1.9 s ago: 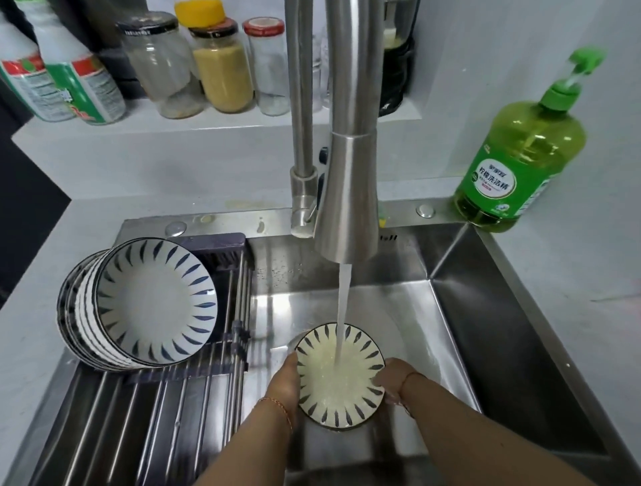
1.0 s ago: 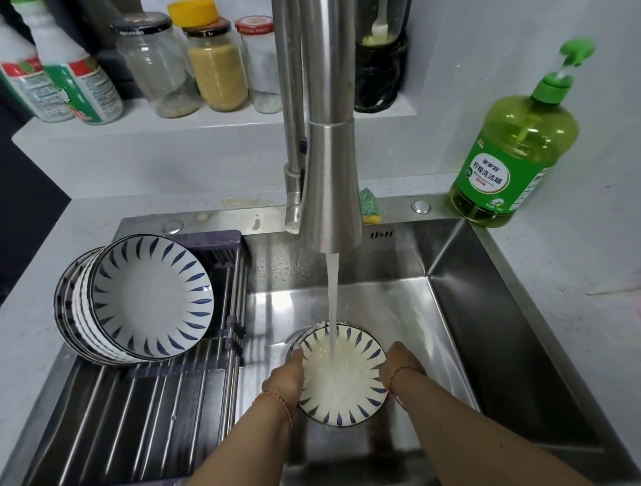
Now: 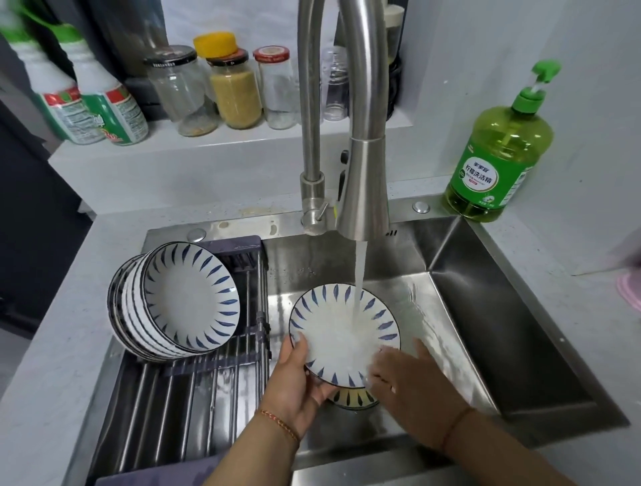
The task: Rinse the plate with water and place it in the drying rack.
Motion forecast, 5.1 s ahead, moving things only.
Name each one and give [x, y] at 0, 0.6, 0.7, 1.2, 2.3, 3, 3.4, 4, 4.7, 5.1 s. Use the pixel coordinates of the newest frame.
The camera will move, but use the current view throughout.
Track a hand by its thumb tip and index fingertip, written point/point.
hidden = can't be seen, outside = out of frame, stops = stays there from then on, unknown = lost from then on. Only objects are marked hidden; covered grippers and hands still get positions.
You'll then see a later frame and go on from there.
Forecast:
white plate with blue petal rim: [344, 335] [359, 346] [354, 347] [359, 341] [377, 344] [362, 307] [333, 316] [342, 325] [348, 344] [353, 337]
left hand: [307, 332]/[315, 324] [314, 334]/[333, 325] [309, 335]/[326, 326] [315, 336]/[332, 331] [352, 291]/[361, 305] [323, 303]/[340, 306] [321, 307]/[330, 299] [332, 322]/[334, 319] [321, 300]/[333, 307] [308, 303]/[325, 300]
right hand: [366, 378]/[374, 380] [335, 333]/[330, 300] [341, 334]/[348, 300] [320, 377]/[305, 337] [386, 355]/[378, 348] [395, 303]/[379, 294] [381, 311]/[360, 301] [379, 307]/[356, 304] [342, 383]/[329, 368] [314, 333]/[302, 302]

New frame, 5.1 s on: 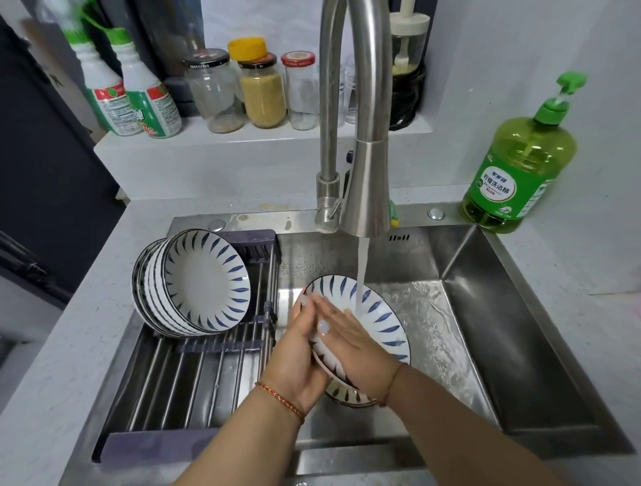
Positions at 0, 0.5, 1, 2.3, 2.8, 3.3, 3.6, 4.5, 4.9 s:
white plate with blue petal rim: [353, 333] [339, 338] [319, 325] [195, 272] [204, 275] [204, 276] [206, 274] [209, 279] [209, 279]
white plate with blue petal rim: [351, 393] [351, 393] [351, 393] [351, 393] [351, 393] [351, 393] [351, 393] [351, 393] [359, 345]
left hand: [312, 296]/[330, 295] [302, 303]/[324, 296] [289, 283]/[300, 283] [118, 266]/[141, 246] [112, 268]/[132, 243] [124, 269]/[135, 248] [135, 272]/[134, 247] [309, 320]/[320, 326] unknown
right hand: [314, 324]/[306, 294] [337, 341]/[340, 309] [322, 369]/[310, 353] [189, 280]/[186, 291] [186, 288]/[176, 291] [160, 285]/[166, 280] [177, 296]/[184, 272] [388, 362]/[394, 365] [391, 371]/[395, 363]

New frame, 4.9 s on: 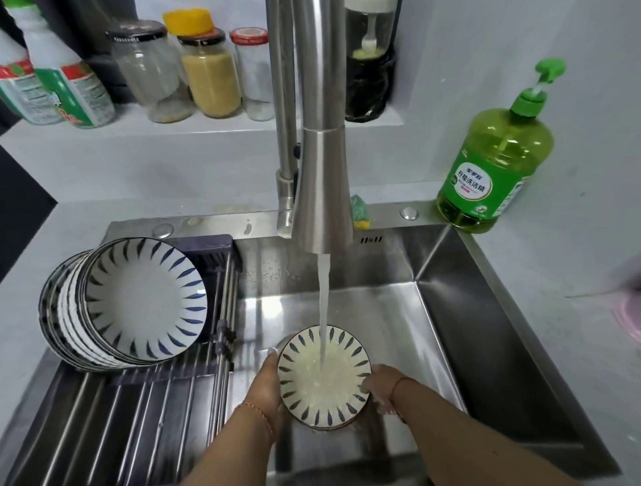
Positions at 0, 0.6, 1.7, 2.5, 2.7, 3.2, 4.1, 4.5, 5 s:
white plate with blue petal rim: [324, 377] [325, 377] [336, 351] [323, 354] [332, 358] [332, 359] [330, 356] [349, 345] [348, 344]
right hand: [365, 386]/[369, 378] [360, 385]/[362, 378] [389, 359]/[378, 333] [284, 399]/[278, 377] [284, 375]/[275, 347] [326, 363]/[329, 308] [314, 348]/[322, 306] [342, 408]/[324, 372] [349, 362]/[338, 351]

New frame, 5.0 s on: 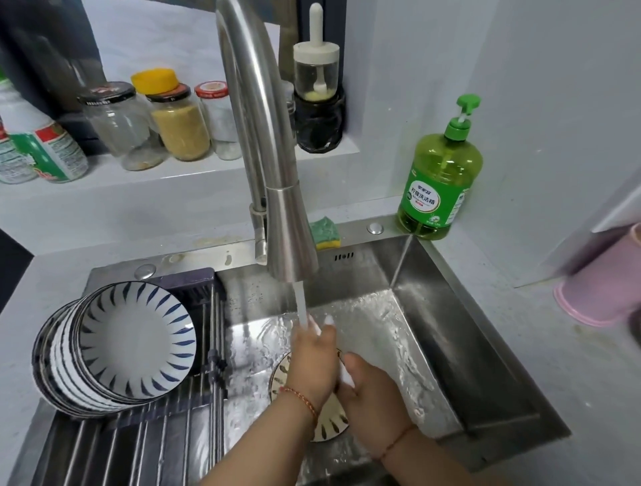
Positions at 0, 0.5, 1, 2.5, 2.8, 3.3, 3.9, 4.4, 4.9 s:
white plate with blue petal rim: [333, 356] [311, 346] [292, 339] [311, 360] [289, 363] [285, 360] [289, 366] [295, 362] [285, 357]
left hand: [327, 318]/[325, 306] [276, 308]/[306, 322] [268, 339]/[281, 332] [269, 364]/[264, 373] [254, 327]/[279, 338] [232, 324]/[266, 323] [241, 337]/[264, 321] [239, 331]/[270, 323] [233, 330]/[260, 313]
right hand: [333, 372]/[322, 363] [318, 361]/[314, 358] [328, 332]/[314, 319] [324, 356]/[322, 340] [298, 392]/[297, 378] [260, 398]/[242, 368] [281, 367]/[286, 318] [244, 410]/[236, 355] [287, 349]/[291, 314]

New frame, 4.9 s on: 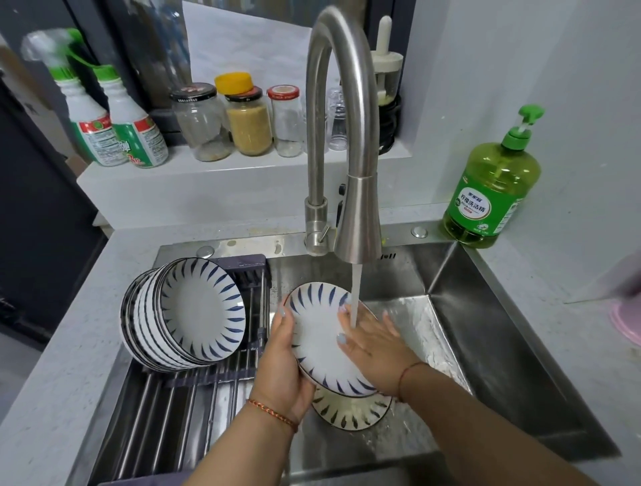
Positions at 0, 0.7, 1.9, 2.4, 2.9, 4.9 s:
white plate with blue petal rim: [333, 339] [325, 340] [214, 302] [203, 298] [208, 301] [208, 307]
white plate with blue petal rim: [351, 399] [351, 399] [351, 399] [351, 399] [351, 399] [350, 377]
left hand: [291, 306]/[312, 296] [287, 307]/[311, 317] [114, 294]/[151, 270] unknown
right hand: [336, 331]/[338, 302] [332, 365]/[329, 375] [201, 310]/[188, 321] [169, 314]/[166, 297] [155, 320]/[165, 307] [378, 391]/[379, 384]

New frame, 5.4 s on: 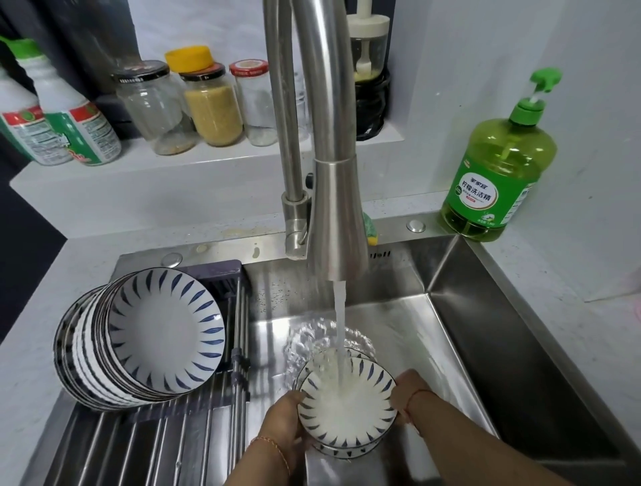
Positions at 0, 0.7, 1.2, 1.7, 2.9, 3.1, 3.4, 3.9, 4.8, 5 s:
white plate with blue petal rim: [347, 401] [340, 367] [342, 371] [341, 383] [366, 383] [373, 384] [372, 369] [354, 375] [329, 362] [326, 354]
left hand: [312, 398]/[323, 402] [312, 394]/[312, 374] [297, 375]/[312, 374] [295, 382]/[311, 379] [328, 364]/[336, 367] [359, 363]/[354, 363] [373, 343]/[351, 334] [315, 307]/[338, 329] [295, 347]/[318, 335] [297, 344]/[319, 327]
right hand: [393, 397]/[390, 390] [389, 363]/[382, 336] [309, 439]/[290, 393] [349, 408]/[360, 369] [363, 460]/[338, 426] [377, 431]/[362, 407] [379, 400]/[372, 409] [367, 408]/[359, 407] [390, 364]/[356, 331] [383, 348]/[364, 334]

